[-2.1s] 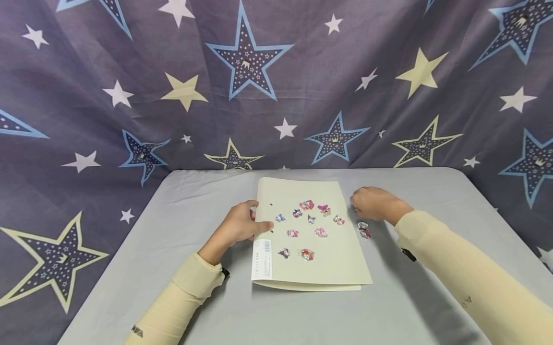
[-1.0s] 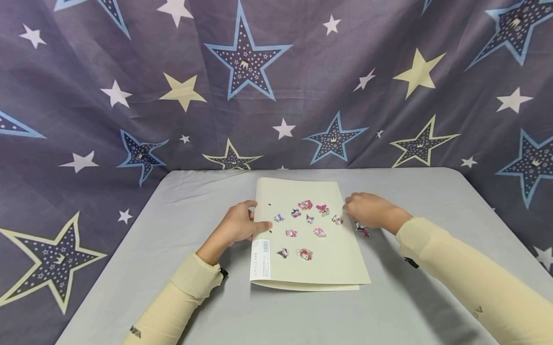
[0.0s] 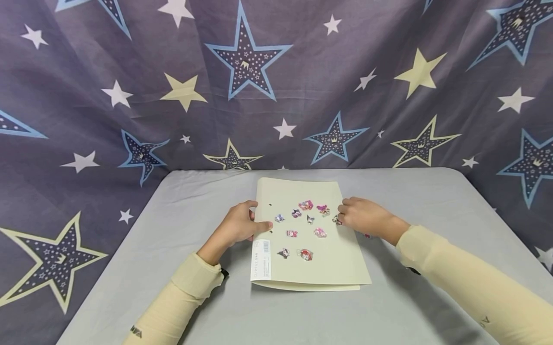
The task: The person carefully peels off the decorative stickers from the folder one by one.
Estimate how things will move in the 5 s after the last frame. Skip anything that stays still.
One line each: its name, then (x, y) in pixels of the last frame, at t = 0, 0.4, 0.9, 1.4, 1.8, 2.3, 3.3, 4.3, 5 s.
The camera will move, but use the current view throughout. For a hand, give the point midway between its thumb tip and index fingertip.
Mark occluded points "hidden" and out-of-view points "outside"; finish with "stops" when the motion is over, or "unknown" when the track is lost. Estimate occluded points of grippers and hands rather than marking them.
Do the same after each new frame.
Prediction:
white and pink cartoon sticker: (336, 219) (336, 219) (335, 220) (334, 219) (334, 219) (335, 218) (335, 216) (352, 211) (354, 212)
right hand: (341, 217) (337, 218) (336, 218) (335, 220) (336, 218) (336, 216) (337, 210) (352, 208) (357, 213)

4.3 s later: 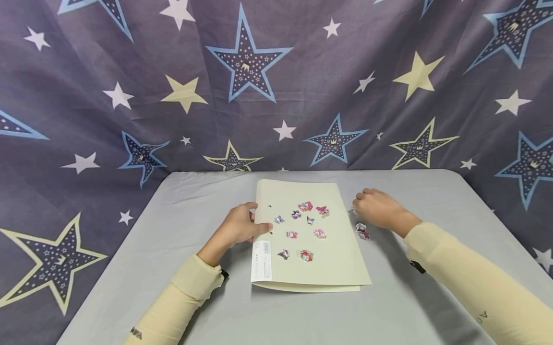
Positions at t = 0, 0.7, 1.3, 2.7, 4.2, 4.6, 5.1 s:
right hand: (352, 209) (356, 214) (353, 212) (329, 221) (313, 233) stops

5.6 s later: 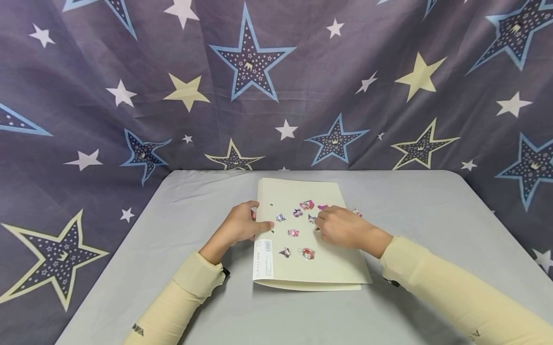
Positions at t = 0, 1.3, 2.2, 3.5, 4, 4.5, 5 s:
light pink cartoon sticker: (317, 230) (321, 227) hidden (354, 213) (354, 214) hidden hidden
right hand: (314, 227) (318, 224) (341, 212) (353, 219) (350, 217) (339, 211) (327, 213)

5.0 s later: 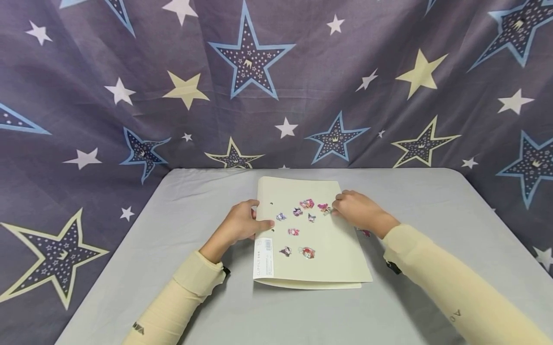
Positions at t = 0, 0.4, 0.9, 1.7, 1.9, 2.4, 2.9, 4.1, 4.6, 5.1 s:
right hand: (327, 212) (325, 211) (323, 212) (322, 212) (321, 211) (321, 209) (321, 206) (322, 198) (329, 196) (345, 192)

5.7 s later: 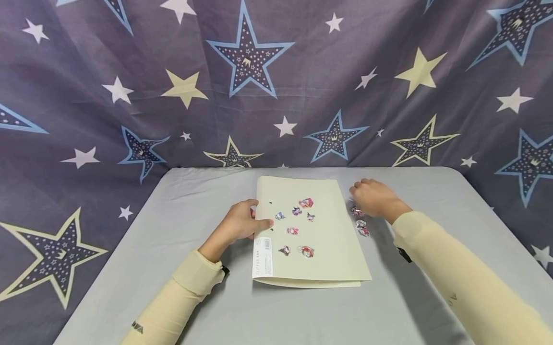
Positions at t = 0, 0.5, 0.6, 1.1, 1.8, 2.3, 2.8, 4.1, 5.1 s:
right hand: (349, 197) (351, 206) (351, 206) (347, 203) (329, 208) (315, 211) (310, 213) (312, 217) (306, 218)

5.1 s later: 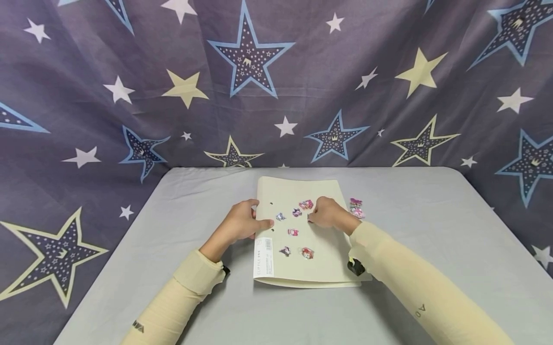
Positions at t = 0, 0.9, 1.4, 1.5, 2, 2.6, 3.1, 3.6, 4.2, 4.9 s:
small purple and white sticker: (309, 218) (309, 218) (312, 218) (313, 218) (328, 212) (349, 205) (353, 209) (354, 209) hidden hidden
right hand: (307, 218) (309, 218) (310, 220) (311, 219) (325, 210) (348, 202) (355, 207) (356, 209) (344, 208) (329, 215)

